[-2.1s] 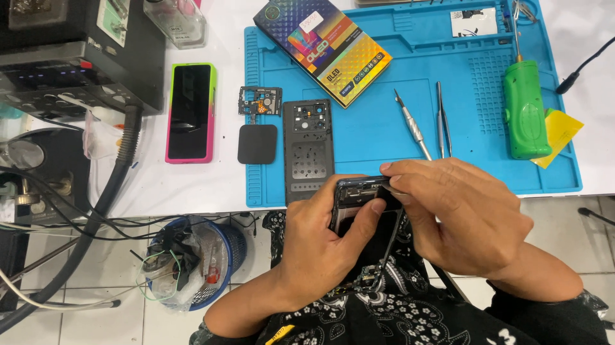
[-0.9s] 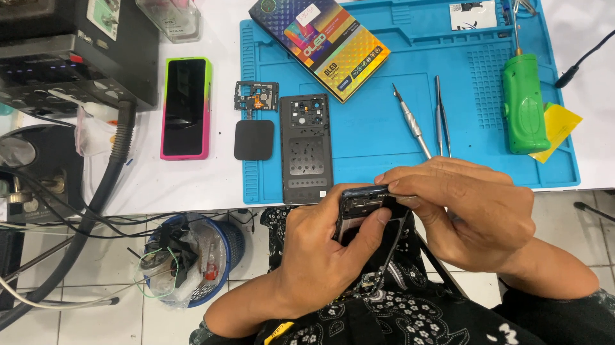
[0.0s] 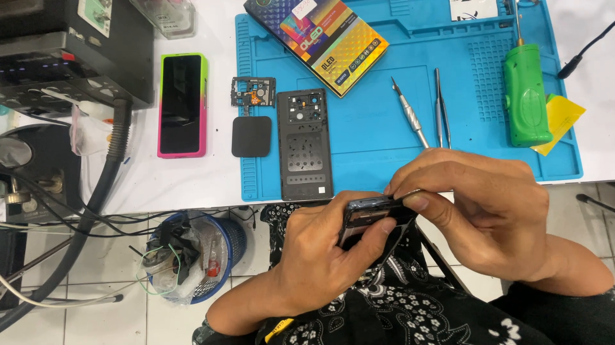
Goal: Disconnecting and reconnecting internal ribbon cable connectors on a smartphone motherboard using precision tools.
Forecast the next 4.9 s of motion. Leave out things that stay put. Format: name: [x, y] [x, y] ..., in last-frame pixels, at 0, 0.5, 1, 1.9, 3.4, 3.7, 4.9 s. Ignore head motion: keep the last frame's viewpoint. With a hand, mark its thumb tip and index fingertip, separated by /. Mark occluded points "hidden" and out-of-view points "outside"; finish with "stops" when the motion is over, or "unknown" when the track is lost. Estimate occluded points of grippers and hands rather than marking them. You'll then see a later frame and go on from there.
opened smartphone with exposed circuit boards: [377, 224] [368, 231] [371, 241] [371, 234] [380, 234] [377, 232] [378, 226]
thin metal pry pick: [411, 194] [419, 243] [417, 249] [416, 225] [427, 236] [429, 235] [459, 112]
left hand: [388, 223]/[383, 200] [390, 237]/[386, 210] [393, 239]/[385, 214] [391, 233]/[385, 206] [398, 248]/[394, 214] [395, 243]/[380, 193] [371, 217]/[357, 210]
right hand: [411, 195]/[403, 195] [417, 229]/[411, 221] [420, 240]/[413, 227] [419, 213]/[408, 219] [437, 219]/[413, 230] [424, 227]/[413, 221] [453, 109]/[477, 108]

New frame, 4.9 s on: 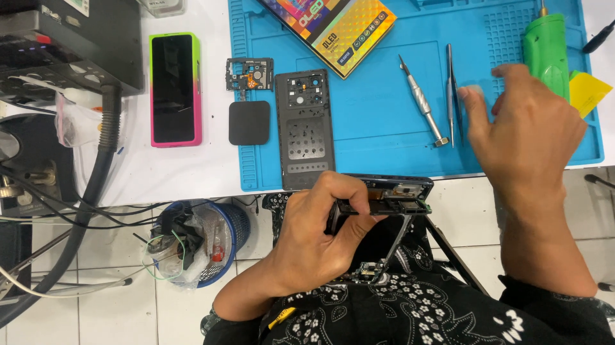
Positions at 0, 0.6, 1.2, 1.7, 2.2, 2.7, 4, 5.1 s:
opened smartphone with exposed circuit boards: [382, 222] [397, 239] [391, 247] [410, 231] [403, 223] [398, 222] [394, 220] [417, 233]
left hand: [376, 212]/[360, 204] [382, 241]/[370, 262] [395, 285]/[400, 301] [396, 248]/[392, 238] [395, 235]/[387, 197] [391, 232]/[387, 191] [410, 235]/[390, 183] [419, 239]/[416, 200]
right hand: [466, 90]/[491, 88] [426, 229]/[428, 235] [447, 238]/[444, 258] [436, 240]/[446, 237] [443, 216]/[447, 227] [432, 227]/[442, 229] [410, 199]/[412, 189] [436, 224]/[432, 209]

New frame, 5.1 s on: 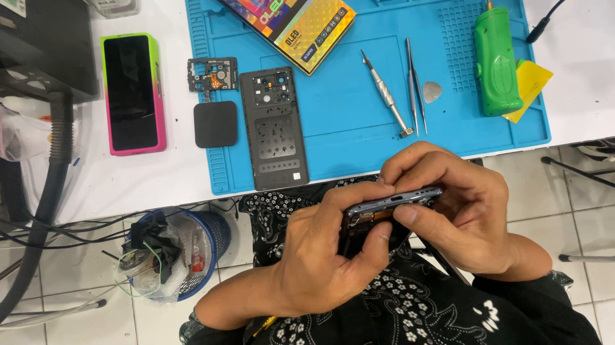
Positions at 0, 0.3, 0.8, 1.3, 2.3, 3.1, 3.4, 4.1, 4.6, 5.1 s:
opened smartphone with exposed circuit boards: [384, 218] [381, 233] [378, 214] [378, 213] [378, 210] [386, 233] [405, 271] [418, 261] [390, 203] [374, 197]
left hand: [387, 224]/[381, 186] [380, 217]/[375, 175] [381, 216]/[374, 179] [382, 214]/[376, 178] [380, 214]/[371, 178] [388, 233]/[374, 211] [402, 277]/[390, 253] [413, 274]/[403, 244] [384, 188]/[371, 177] [363, 146]/[355, 143]
right hand: [402, 208]/[398, 195] [408, 199]/[391, 185] [407, 198]/[391, 183] [406, 195]/[390, 182] [403, 196]/[389, 181] [409, 229]/[392, 214] [411, 256]/[409, 253] [425, 255]/[419, 246] [429, 206]/[399, 170] [385, 193]/[387, 157]

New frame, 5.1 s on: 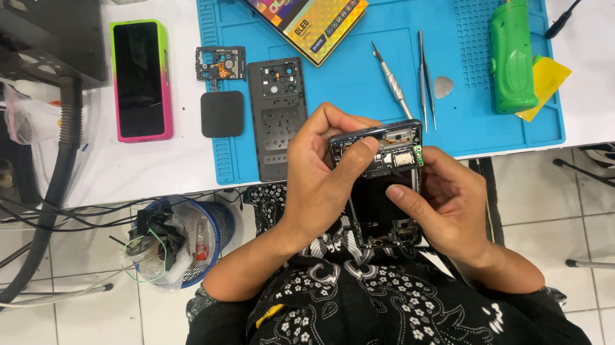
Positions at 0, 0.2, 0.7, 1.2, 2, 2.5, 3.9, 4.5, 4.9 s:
opened smartphone with exposed circuit boards: [381, 192] [388, 191] [394, 191] [401, 184] [397, 204] [399, 196] [406, 179] [415, 169] [446, 160]
left hand: [372, 139]/[363, 135] [364, 140]/[374, 131] [381, 178]/[375, 132] [384, 193]/[365, 135] [382, 161]/[376, 156] [391, 197]/[380, 186] [368, 138]/[363, 143] [387, 128]/[386, 131] [423, 120]/[423, 121]
right hand: [391, 188]/[395, 152] [401, 187]/[402, 152] [409, 190]/[410, 156] [414, 195]/[424, 164] [398, 185]/[395, 165] [415, 194]/[423, 165] [411, 183]/[437, 176] [408, 183]/[438, 167] [434, 179]/[460, 164]

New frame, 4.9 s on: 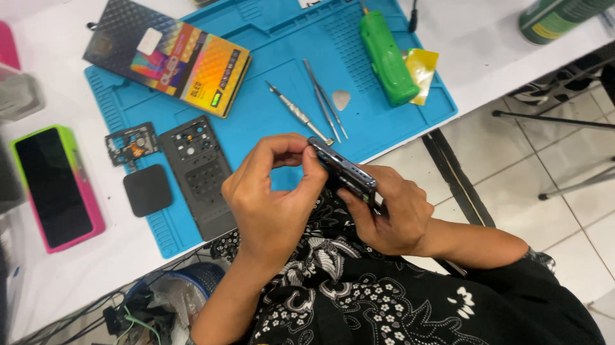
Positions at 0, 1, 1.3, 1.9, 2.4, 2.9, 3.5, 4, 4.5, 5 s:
opened smartphone with exposed circuit boards: [343, 174] [345, 177] [345, 178] [348, 186] [345, 215] [338, 237] [329, 238] [308, 227] [285, 255] [281, 285]
metal tweezers: [325, 100] [325, 100] [325, 100] [325, 100] [325, 100] [325, 100] [325, 100] [325, 100] [325, 100] [325, 87]
left hand: [306, 149]/[304, 151] [309, 150]/[310, 151] [306, 153]/[307, 150] [312, 157]/[304, 155] [295, 168]/[294, 166] [278, 196]/[279, 189] [268, 195]/[270, 188] [279, 204]/[273, 178] [278, 223]/[286, 198] [266, 231]/[285, 236]
right hand: [346, 191]/[361, 171] [343, 191]/[360, 170] [344, 191]/[361, 169] [353, 189]/[363, 164] [357, 197]/[356, 168] [362, 212]/[357, 177] [352, 207]/[346, 176] [321, 209]/[317, 174] [325, 100]/[344, 93] [328, 91]/[338, 104]

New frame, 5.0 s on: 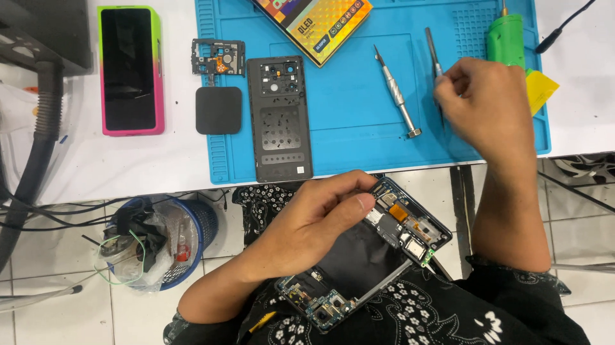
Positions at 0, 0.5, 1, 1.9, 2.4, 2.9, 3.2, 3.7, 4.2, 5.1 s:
opened smartphone with exposed circuit boards: [363, 255] [370, 261] [374, 266] [378, 268] [379, 270] [379, 273] [382, 273] stops
metal tweezers: [438, 75] [533, 133] [519, 156] [527, 204] [522, 187] [522, 192] [524, 182] [524, 177] [526, 171] [529, 200]
left hand: [370, 196]/[376, 208] [389, 201]/[379, 225] [398, 206]/[376, 238] [400, 203]/[373, 237] [402, 206]/[379, 241] [401, 210]/[375, 244] [402, 210]/[379, 245] [403, 211]/[379, 246] [404, 215]/[374, 249] [405, 216]/[381, 249]
right hand: [444, 80]/[446, 97] [538, 141]/[549, 105] [479, 170]/[526, 144] [471, 205]/[461, 181] [474, 201]/[501, 172] [468, 204]/[511, 177] [469, 202]/[503, 173] [474, 203]/[506, 171] [492, 189]/[516, 166] [471, 218]/[491, 186]

